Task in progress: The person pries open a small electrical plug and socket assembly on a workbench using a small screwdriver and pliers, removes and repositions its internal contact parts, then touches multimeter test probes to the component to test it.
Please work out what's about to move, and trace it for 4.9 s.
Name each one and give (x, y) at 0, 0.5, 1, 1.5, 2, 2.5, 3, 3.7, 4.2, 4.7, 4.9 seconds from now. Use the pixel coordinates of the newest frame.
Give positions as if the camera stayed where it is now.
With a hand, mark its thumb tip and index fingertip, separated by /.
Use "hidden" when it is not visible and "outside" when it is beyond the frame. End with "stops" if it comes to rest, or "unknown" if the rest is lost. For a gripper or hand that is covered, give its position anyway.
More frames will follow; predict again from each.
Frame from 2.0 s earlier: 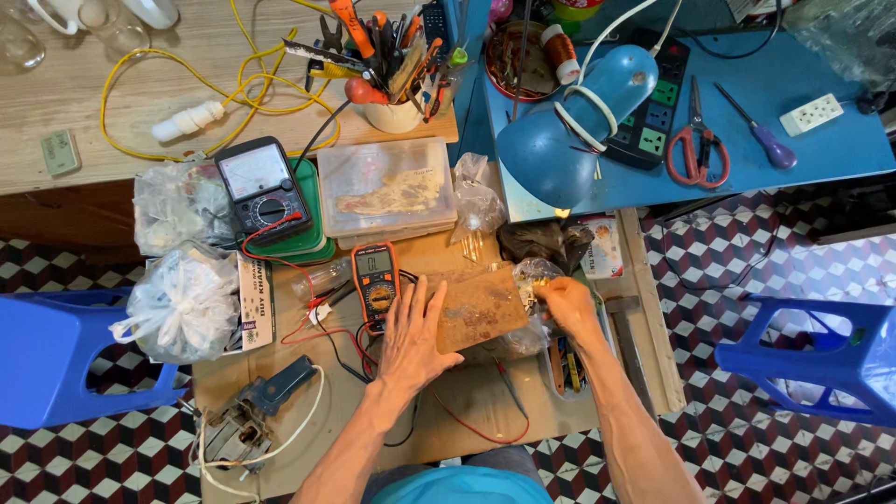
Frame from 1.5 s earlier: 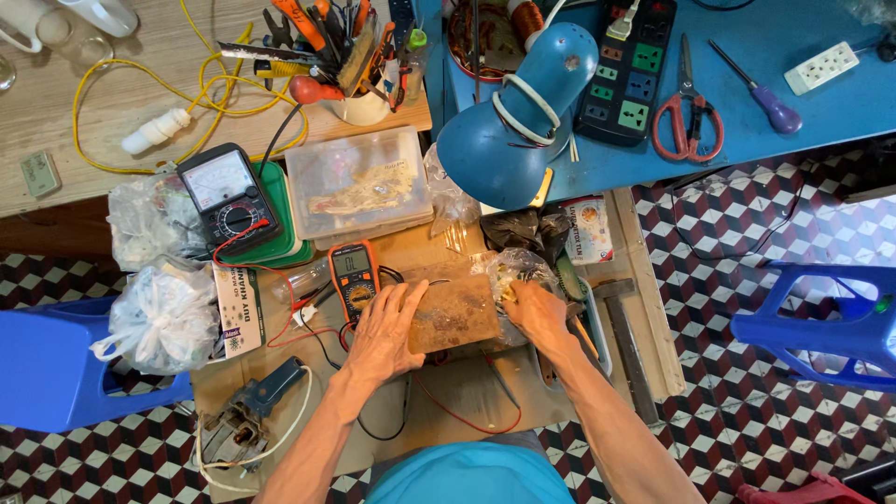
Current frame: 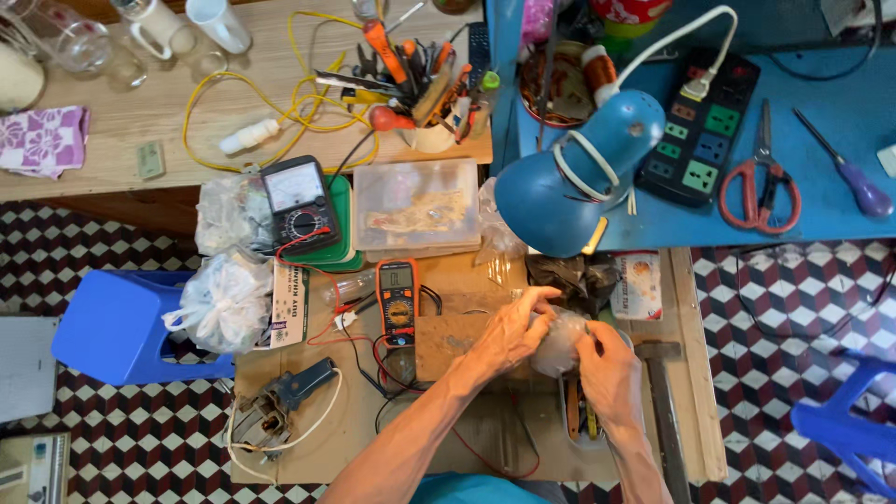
small clear plastic bag of parts: (557, 340) (510, 296) (496, 240) (503, 257) stops
oblong yellow socket cover: (596, 234) (595, 235) (593, 236) (592, 237) (522, 319) (510, 316) (562, 231) stops
small yellow plug with metal contacts: hidden hidden hidden hidden hidden hidden hidden hidden (545, 284) (471, 357) (468, 357)
left hand: (549, 322)/(557, 289) (510, 306)/(504, 282) (511, 246)/(500, 207) (465, 322)/(448, 287) (500, 303)/(517, 288) (494, 295)/(508, 281) (518, 267)/(522, 258) (456, 311)/(455, 293) (477, 322)/(486, 309) (458, 355)/(475, 340) (454, 359)/(470, 343)
right hand: (581, 331)/(579, 325) (513, 325)/(504, 301) (584, 314)/(595, 297) (584, 233)/(599, 223) (547, 328)/(524, 317) (530, 317)/(520, 310) (580, 211)/(580, 199) (558, 172)/(569, 156) (538, 299)/(548, 275) (491, 369)/(495, 340) (491, 371)/(495, 343)

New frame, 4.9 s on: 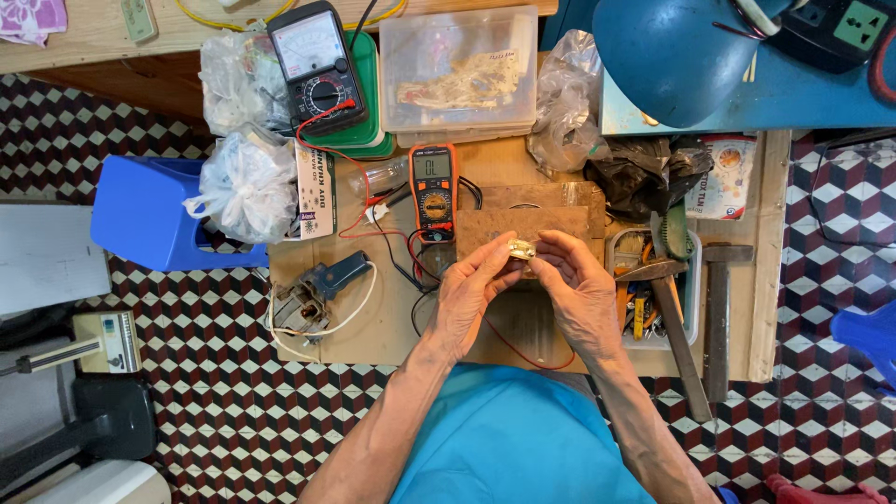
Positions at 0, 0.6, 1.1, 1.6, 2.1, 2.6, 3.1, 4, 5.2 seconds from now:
grey test probe with black lead: (462, 305) (462, 305) (462, 305) (462, 305) (462, 305) (462, 305) (462, 305) (436, 311) (383, 261)
grey test probe with red tip and lead: (560, 314) (560, 314) (560, 314) (560, 314) (560, 314) (560, 314) (560, 314) (588, 348) (609, 360)
left hand: (499, 253)/(515, 236) (510, 256)/(521, 237) (422, 233)/(420, 220) (415, 189)/(409, 184) (334, 77)/(316, 68) (413, 217)/(407, 211) (441, 300)/(419, 283) (449, 331)/(442, 317) (398, 241)/(401, 230)
right hand: (537, 266)/(543, 237) (536, 272)/(541, 240) (546, 253)/(551, 219) (612, 287)/(618, 281) (548, 280)/(567, 231) (561, 323)/(564, 287) (555, 347)/(558, 320) (578, 348)/(604, 315) (634, 358)/(663, 342)

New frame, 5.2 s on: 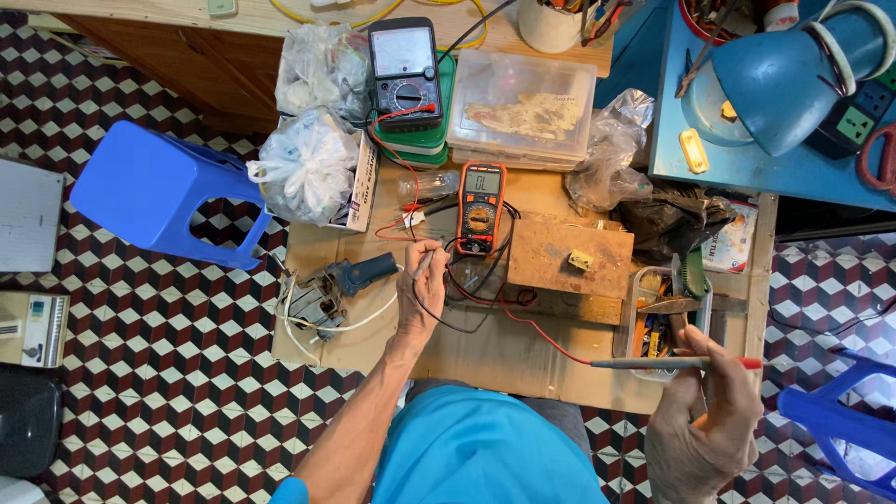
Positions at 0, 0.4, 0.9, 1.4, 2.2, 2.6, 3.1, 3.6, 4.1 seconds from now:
grey test probe with black lead: (427, 259) (470, 257) (508, 247) (513, 244) (513, 250) (517, 252) (526, 254) stops
grey test probe with red tip and lead: (675, 363) (667, 350) (642, 330) (625, 304) stops
left hand: (445, 243)/(444, 234) (476, 247)/(496, 248) (551, 252)/(550, 241) (557, 243)/(551, 238) (559, 248)/(552, 244) stops
right hand: (687, 370)/(720, 352) (671, 346)/(710, 348) (620, 298)/(624, 294) (603, 267)/(603, 263) (603, 275)/(604, 271) stops

